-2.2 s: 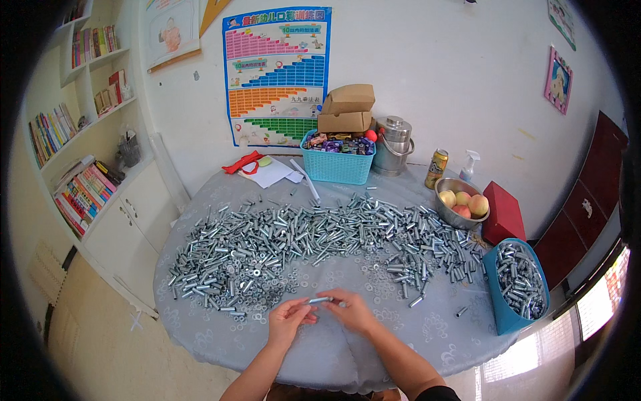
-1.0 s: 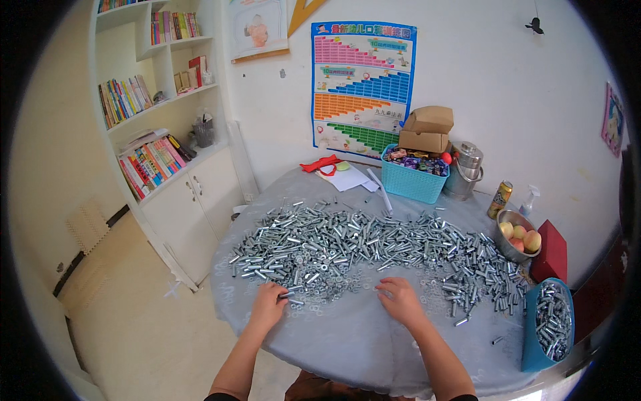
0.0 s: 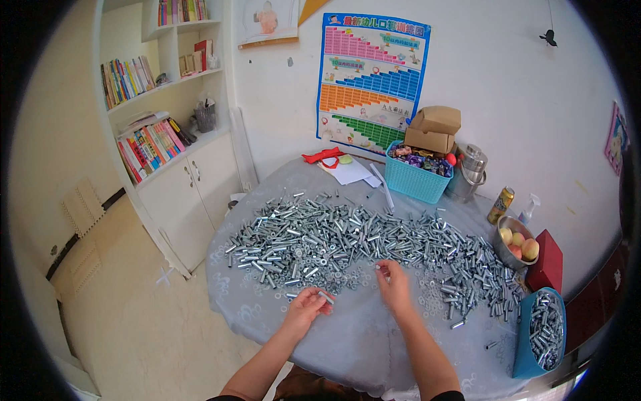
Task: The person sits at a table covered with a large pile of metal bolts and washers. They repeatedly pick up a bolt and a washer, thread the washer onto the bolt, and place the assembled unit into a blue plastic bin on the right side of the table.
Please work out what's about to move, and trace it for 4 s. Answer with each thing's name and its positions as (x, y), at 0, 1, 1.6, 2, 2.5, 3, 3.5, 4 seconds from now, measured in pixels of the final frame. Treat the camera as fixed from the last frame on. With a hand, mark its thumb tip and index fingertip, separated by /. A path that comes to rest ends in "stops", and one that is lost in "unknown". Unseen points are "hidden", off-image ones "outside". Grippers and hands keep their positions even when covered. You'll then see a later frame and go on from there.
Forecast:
metal anchor sleeve: (325, 298) (335, 306) (331, 305) (324, 301) (327, 303) (350, 295) (355, 299) (364, 299)
steel bolt: (381, 270) (344, 302) (338, 308) (329, 312) (334, 309) (358, 299) (361, 301) (367, 299)
metal washer: hidden hidden hidden hidden (364, 288) (380, 295) (364, 302) (371, 298)
left hand: (323, 299)/(324, 292) (339, 313)/(334, 301) (340, 315)/(335, 300) (329, 304)/(325, 294) (329, 304)/(327, 294) (343, 293)/(343, 289) (343, 297)/(345, 295) (350, 302)/(353, 300)
right hand: (378, 274)/(378, 267) (349, 302)/(352, 297) (345, 305)/(344, 300) (338, 282)/(338, 277) (367, 292)/(369, 288) (382, 297)/(384, 291) (368, 303)/(366, 298) (372, 302)/(372, 293)

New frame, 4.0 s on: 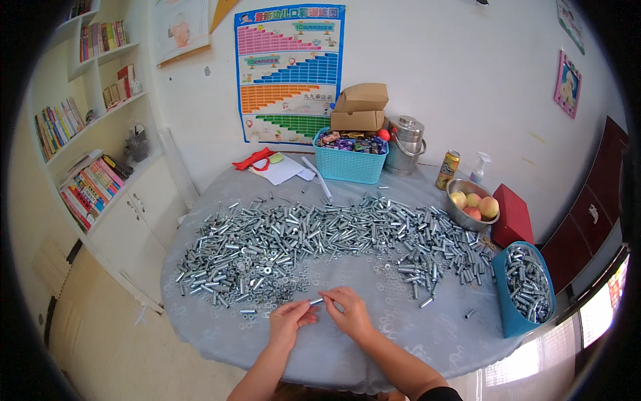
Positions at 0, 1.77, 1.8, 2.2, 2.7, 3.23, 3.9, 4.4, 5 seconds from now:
metal anchor sleeve: (316, 301) (297, 293) (297, 293) (311, 298) (319, 304) (315, 301) (328, 298) hidden hidden
steel bolt: (322, 299) (304, 289) (304, 289) (319, 294) (328, 302) (324, 299) (335, 296) hidden hidden
small hex nut: hidden (310, 287) (309, 287) (328, 290) (333, 301) (328, 298) (338, 294) hidden hidden
left hand: (305, 306)/(307, 303) (289, 300)/(290, 297) (290, 300)/(291, 297) (301, 303)/(303, 302) (309, 308)/(310, 305) (303, 305)/(305, 303) (312, 308)/(314, 301) (308, 308)/(310, 302) (254, 314)/(252, 308)
right hand: (326, 301)/(323, 292) (305, 292)/(312, 284) (305, 292)/(312, 284) (331, 296)/(328, 288) (334, 296)/(332, 302) (336, 295)/(327, 298) (340, 292)/(337, 289) (395, 262)/(401, 253) (342, 287)/(338, 281)

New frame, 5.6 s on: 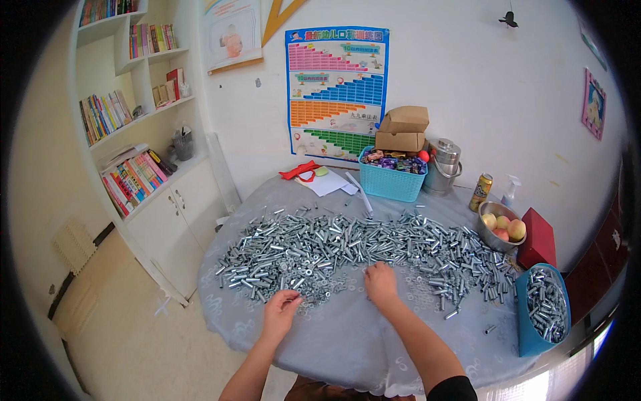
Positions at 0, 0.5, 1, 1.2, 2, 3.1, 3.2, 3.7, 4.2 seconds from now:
metal anchor sleeve: (295, 297) (340, 299) (346, 308) (345, 308) (344, 303) (340, 302) (343, 302) (350, 304) (349, 303)
steel bolt: (367, 269) (371, 288) (357, 303) (352, 307) (352, 308) (348, 303) (349, 303) (357, 302) (356, 301)
metal washer: hidden hidden hidden hidden (370, 296) (352, 302) (353, 301) hidden hidden
left hand: (299, 301)/(298, 296) (342, 305)/(343, 295) (352, 314)/(349, 301) (352, 314)/(350, 301) (336, 303)/(336, 297) (330, 301)/(329, 301) (331, 302)/(331, 301) (341, 308)/(343, 306) (340, 308)/(341, 305)
right hand: (368, 276)/(369, 272) (378, 287)/(379, 282) (366, 302)/(364, 296) (363, 304)/(362, 298) (371, 301)/(373, 293) (355, 305)/(355, 298) (356, 305)/(354, 298) (405, 287)/(408, 283) (402, 287)/(405, 286)

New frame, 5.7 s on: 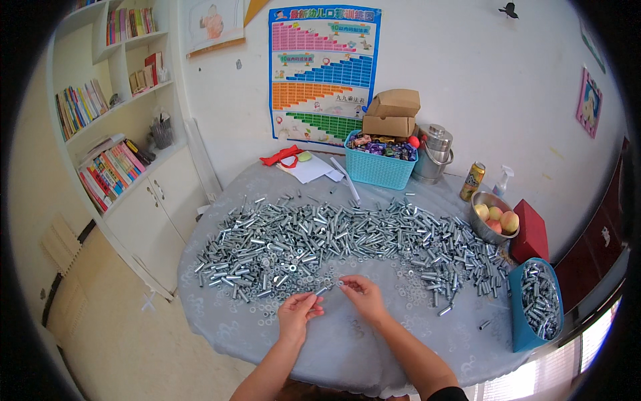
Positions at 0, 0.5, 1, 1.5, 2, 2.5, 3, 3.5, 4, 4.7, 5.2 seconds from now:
metal anchor sleeve: (320, 292) (330, 299) (332, 302) (331, 301) (327, 298) (351, 283) hidden hidden hidden hidden hidden
steel bolt: (329, 288) (337, 296) (340, 300) (340, 299) (336, 295) (360, 283) hidden hidden hidden hidden hidden
small hex nut: (340, 283) (342, 294) (344, 299) (344, 298) (339, 294) (364, 284) hidden hidden hidden hidden hidden
steel bolt: hidden hidden hidden hidden hidden hidden hidden (374, 250) (376, 253) (337, 288) (315, 306)
left hand: (312, 297)/(312, 294) (317, 301)/(321, 301) (321, 304)/(323, 304) (320, 302)/(322, 302) (315, 299)/(317, 299) (325, 302)/(326, 296) (323, 300)/(325, 297) (330, 305)/(330, 302) (266, 295)/(264, 287) (311, 309)/(307, 303) (314, 310)/(310, 303)
right hand: (341, 289)/(340, 282) (346, 299)/(342, 291) (346, 304)/(346, 299) (351, 298)/(345, 298) (351, 305)/(342, 300) (358, 288)/(358, 280) (403, 267)/(405, 259) (371, 252)/(374, 248) (373, 252)/(377, 248) (345, 286)/(346, 282) (326, 306)/(323, 299)

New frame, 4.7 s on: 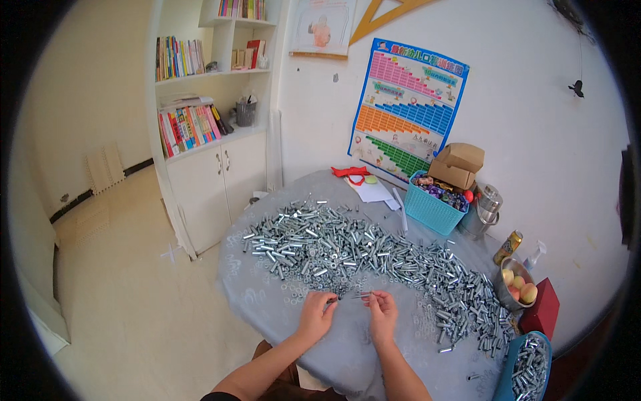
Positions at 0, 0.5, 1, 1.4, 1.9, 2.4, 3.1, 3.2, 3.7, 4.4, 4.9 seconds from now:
metal anchor sleeve: (332, 300) (334, 305) (308, 288) (310, 290) (309, 287) (310, 288) (310, 287) (311, 288) (303, 285) (304, 287) (289, 283)
steel bolt: (364, 296) (340, 304) (309, 286) (312, 287) (310, 285) (311, 286) (312, 285) (312, 286) (303, 284) (305, 284) (291, 280)
handful of nuts and washers: (335, 284) (335, 284) (322, 280) (349, 290) (334, 276) (319, 269) (377, 289) (368, 289) (302, 271) (356, 298) (388, 300)
left hand: (335, 305)/(335, 297) (337, 307)/(337, 299) (310, 293)/(308, 287) (315, 294)/(311, 287) (314, 292)/(311, 286) (314, 292)/(311, 286) (315, 292)/(311, 286) (315, 291)/(311, 286) (308, 289)/(304, 284) (309, 290)/(306, 286) (294, 284)/(291, 278)
right hand: (371, 296)/(373, 293) (349, 307)/(349, 299) (315, 294)/(312, 283) (348, 293)/(347, 287) (329, 282)/(329, 268) (319, 278)/(316, 267) (384, 281)/(390, 281) (381, 279)/(389, 276) (302, 283)/(298, 271) (353, 299)/(355, 293) (346, 300)/(347, 288)

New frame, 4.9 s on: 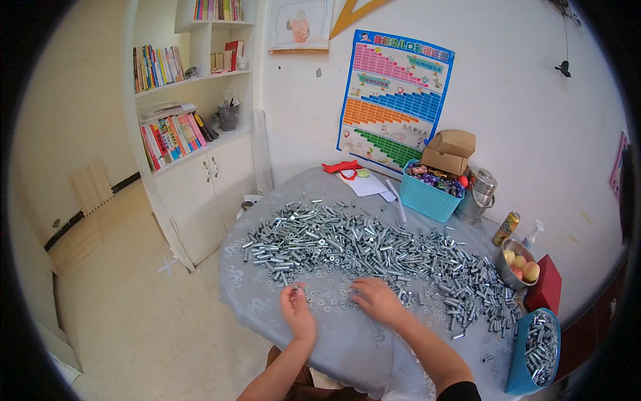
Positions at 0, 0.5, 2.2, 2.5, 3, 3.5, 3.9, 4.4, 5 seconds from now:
metal anchor sleeve: (295, 289) (273, 288) (290, 292) (290, 290) (291, 292) (292, 293) (291, 292) (286, 295) (309, 289)
steel bolt: (296, 286) (274, 285) (291, 289) (290, 287) (291, 290) (293, 291) (293, 289) (288, 293) (310, 286)
left hand: (300, 289)/(297, 284) (276, 289)/(272, 284) (294, 294)/(293, 290) (294, 294)/(292, 289) (295, 294)/(294, 290) (297, 293)/(294, 289) (297, 294)/(293, 288) (292, 295)/(290, 290) (312, 294)/(311, 288)
right hand: (355, 299)/(354, 287) (322, 305)/(315, 294) (358, 306)/(358, 292) (347, 284)/(346, 273) (365, 291)/(363, 284) (384, 292)/(383, 286) (373, 283)/(373, 274) (413, 347)/(416, 325) (405, 314)/(407, 297)

